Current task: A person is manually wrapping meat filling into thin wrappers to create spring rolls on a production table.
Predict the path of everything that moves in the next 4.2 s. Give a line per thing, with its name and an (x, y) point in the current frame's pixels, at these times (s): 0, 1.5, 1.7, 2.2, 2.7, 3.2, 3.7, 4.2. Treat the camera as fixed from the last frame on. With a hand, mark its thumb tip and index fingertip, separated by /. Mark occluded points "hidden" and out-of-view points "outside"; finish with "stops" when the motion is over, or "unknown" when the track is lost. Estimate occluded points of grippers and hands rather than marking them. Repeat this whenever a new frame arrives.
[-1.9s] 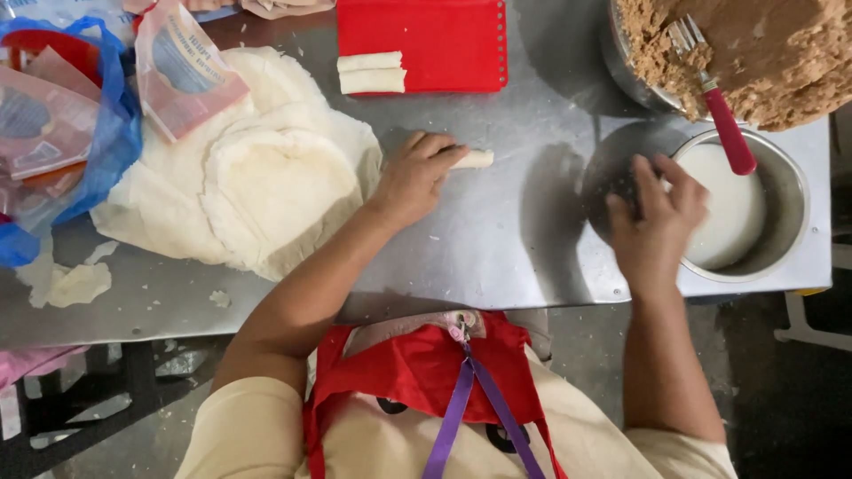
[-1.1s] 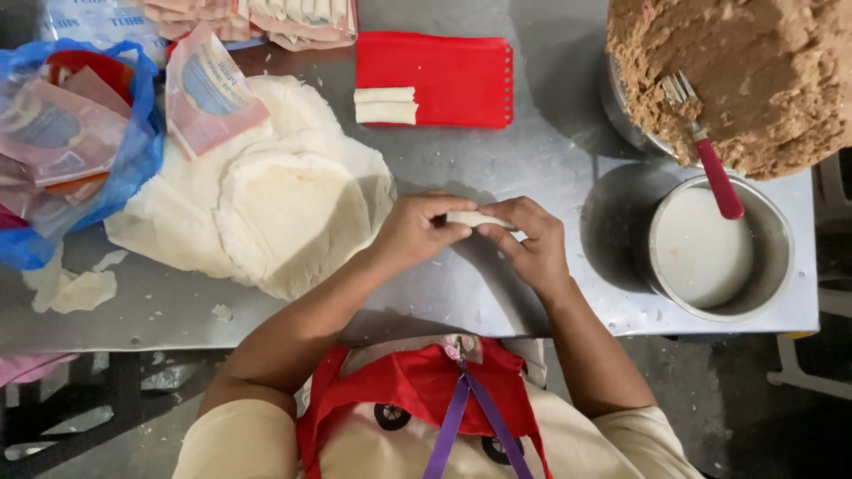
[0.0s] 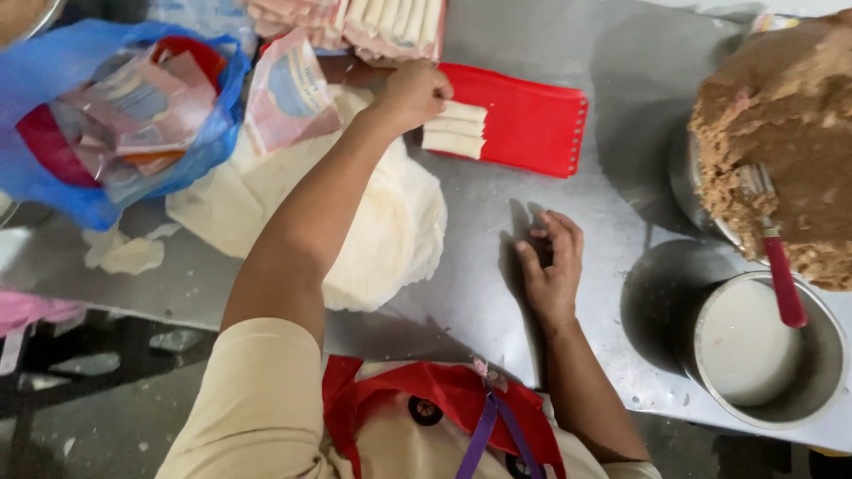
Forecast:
thin spring roll wrapper: hidden (432, 221) (464, 227) (482, 242) (478, 248) (482, 254) stops
red-handled fork: (772, 243) (772, 243) (772, 243) (772, 243) (769, 228) (826, 238) (814, 181) (619, 271)
left hand: (437, 100)/(443, 109) (480, 287)/(471, 286) (478, 283)/(481, 286) (429, 205)/(437, 176) (342, 165)/(357, 126) (476, 227)/(504, 207) (459, 187)/(462, 183) (468, 307)/(473, 295)
right hand: (522, 245)/(543, 215) (493, 259)/(480, 239) (525, 267)/(520, 244) (568, 273)/(546, 259) (760, 275)/(788, 240) (829, 248)/(834, 244) (785, 225)/(825, 181) (621, 299)/(616, 285)

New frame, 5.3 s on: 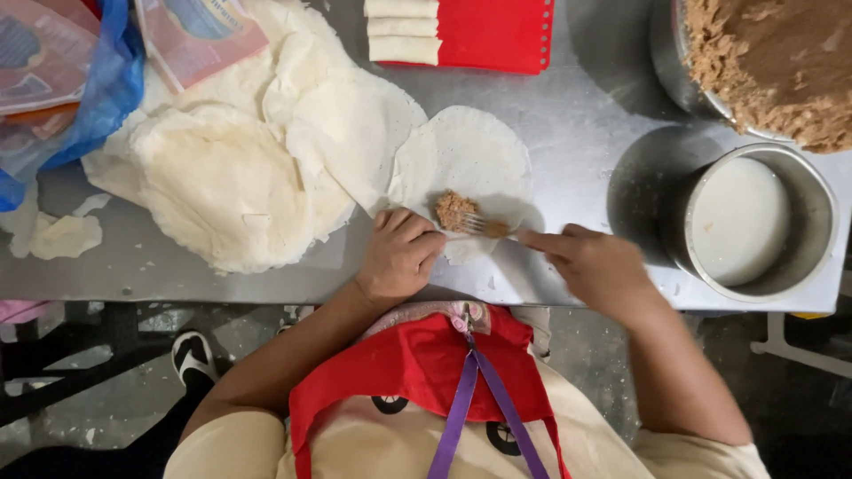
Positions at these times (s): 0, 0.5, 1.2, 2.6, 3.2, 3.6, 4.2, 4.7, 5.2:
red-handled fork: (519, 236) (495, 197) (484, 215) (749, 105) stops
left hand: (442, 239)/(441, 246) (444, 243)/(443, 246) (448, 245)/(447, 247) (475, 212)/(483, 200) (426, 209)/(437, 183) (466, 210)/(477, 211) (465, 223)/(484, 201) (447, 217)/(471, 210) (446, 222)/(468, 230)
right hand: (553, 253)/(522, 241) (523, 225)/(499, 206) (506, 235)/(485, 225) (493, 206)/(497, 192) (467, 221)/(474, 200) (467, 219)/(476, 205) (510, 228)/(527, 198) (643, 213)/(702, 184) (470, 185)/(472, 131)

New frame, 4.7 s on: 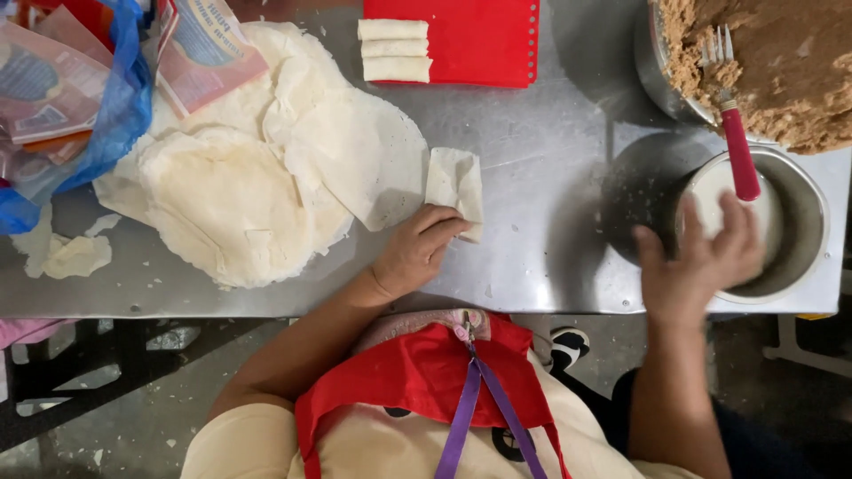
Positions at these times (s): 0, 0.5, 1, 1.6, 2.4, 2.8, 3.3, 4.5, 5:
left hand: (445, 228)/(467, 221) (443, 234)/(465, 241) (429, 244)/(441, 228) (435, 210)/(435, 210) (436, 188)/(435, 190) (441, 199)/(444, 187) (427, 189)/(433, 189) (441, 202)/(453, 172) (444, 183)/(450, 156)
right hand: (635, 220)/(691, 191) (465, 197)/(466, 146) (474, 264)/(481, 215) (463, 217)/(465, 206) (457, 187)/(465, 187) (449, 205)/(455, 186) (463, 188)/(463, 190) (481, 176)/(459, 169) (475, 190)/(466, 151)

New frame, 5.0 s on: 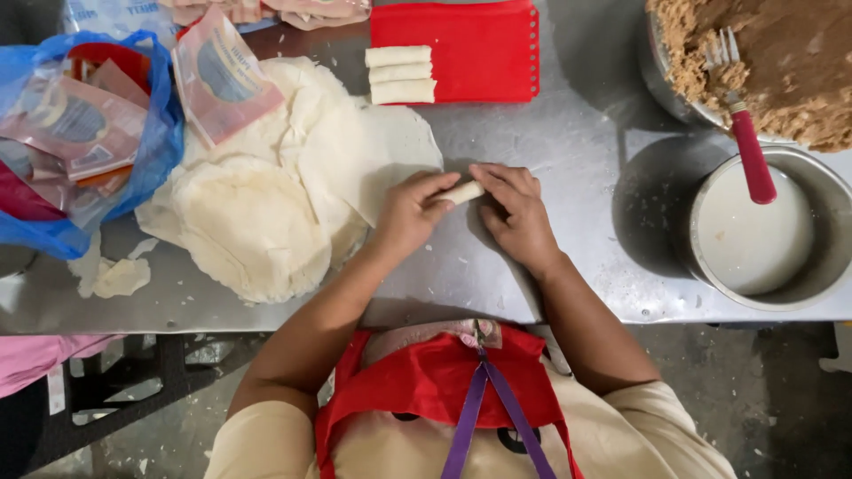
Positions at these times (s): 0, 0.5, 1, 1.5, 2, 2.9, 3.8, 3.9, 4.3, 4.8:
thin spring roll wrapper: (459, 194) (466, 192) (404, 34) (400, 40) stops
thin spring roll wrapper: (382, 162) (382, 162) (382, 162) (382, 162) (442, 206) (467, 184) stops
red-handled fork: (741, 116) (741, 116) (741, 116) (741, 116) (741, 116) (735, 107) (493, 227) (513, 229) (768, 123) (667, 192)
left hand: (453, 200)/(458, 174) (460, 201)/(471, 182) (404, 25)/(404, 38) (400, 61)/(399, 12) (409, 190)/(417, 183) (456, 245)/(459, 224) (439, 239)/(436, 241) (438, 236)/(435, 243) (441, 238)/(443, 250) (436, 240)/(444, 251)
right hand: (483, 205)/(471, 169) (470, 208)/(482, 180) (495, 183)/(505, 145) (492, 188)/(497, 159) (469, 220)/(471, 197) (737, 139)/(753, 99) (515, 239)/(495, 227) (538, 237)/(520, 230) (791, 142)/(782, 115) (688, 212)/(685, 178)

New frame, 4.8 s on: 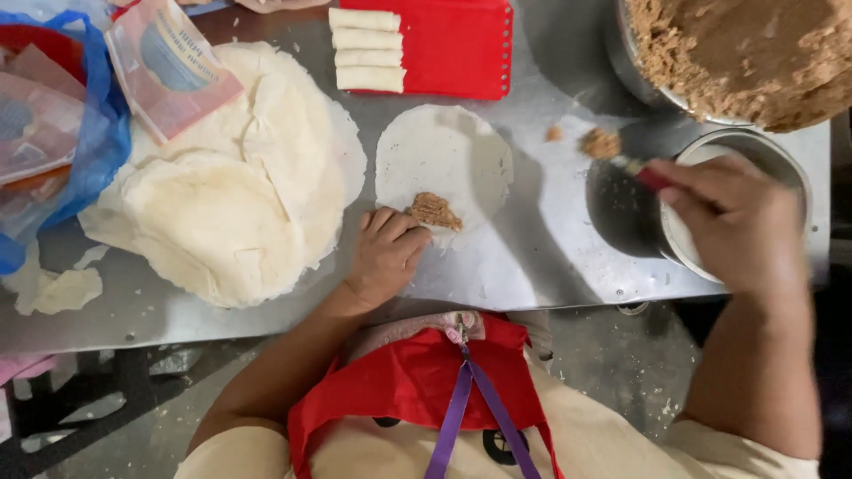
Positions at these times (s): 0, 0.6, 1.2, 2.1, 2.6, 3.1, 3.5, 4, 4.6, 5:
red-handled fork: (644, 174) (727, 132) (611, 204) (708, 91) stops
left hand: (414, 231)/(423, 243) (421, 233)/(423, 242) (423, 235)/(424, 238) (442, 203)/(445, 196) (457, 228)/(465, 215) (458, 218)/(464, 213) (421, 215)/(430, 207) (444, 226)/(464, 202) stops
right hand: (663, 193)/(659, 160) (738, 154)/(734, 128) (633, 228)/(624, 195) (652, 129)/(653, 82) (480, 220)/(478, 208) (476, 216)/(480, 203) (459, 218)/(456, 206) (634, 240)/(673, 212) (461, 193)/(467, 141) (441, 175)/(445, 133)

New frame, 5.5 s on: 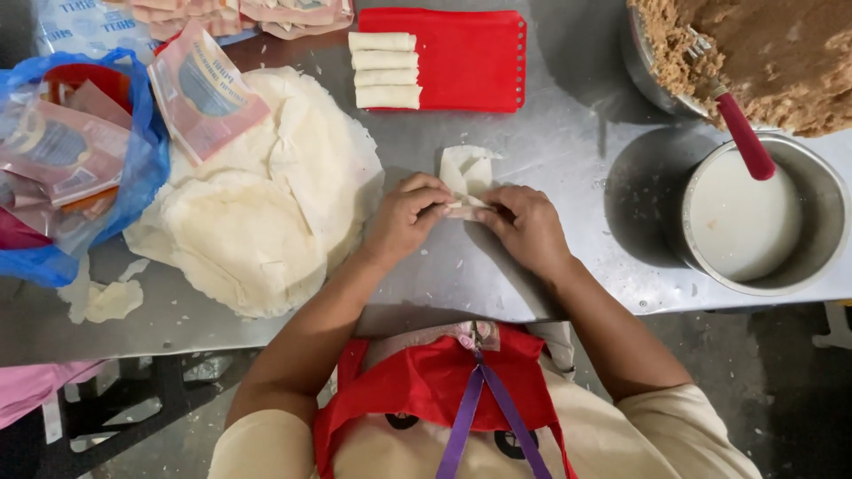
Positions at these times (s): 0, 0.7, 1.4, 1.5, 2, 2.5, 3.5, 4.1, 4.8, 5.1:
thin spring roll wrapper: (466, 189) (468, 179) (466, 180) (467, 175) (481, 166) (484, 175) (396, 28) (387, 97) stops
thin spring roll wrapper: hidden hidden hidden hidden hidden hidden hidden (335, 154) (472, 203) (473, 192)
left hand: (449, 206)/(453, 204) (455, 171)/(455, 171) (451, 170)/(449, 172) (451, 162)/(449, 162) (461, 183)/(472, 159) (477, 186)/(490, 167) (375, 30)/(398, 22) (375, 186)/(375, 191) (442, 216)/(442, 181) (476, 261)/(481, 221)
right hand: (475, 216)/(480, 200) (478, 173)/(488, 171) (488, 173)/(490, 174) (489, 161)/(493, 163) (509, 167)/(488, 159) (489, 178)/(492, 164) (507, 163)/(508, 146) (503, 171)/(500, 156) (516, 196)/(527, 176) (548, 230)/(553, 223)

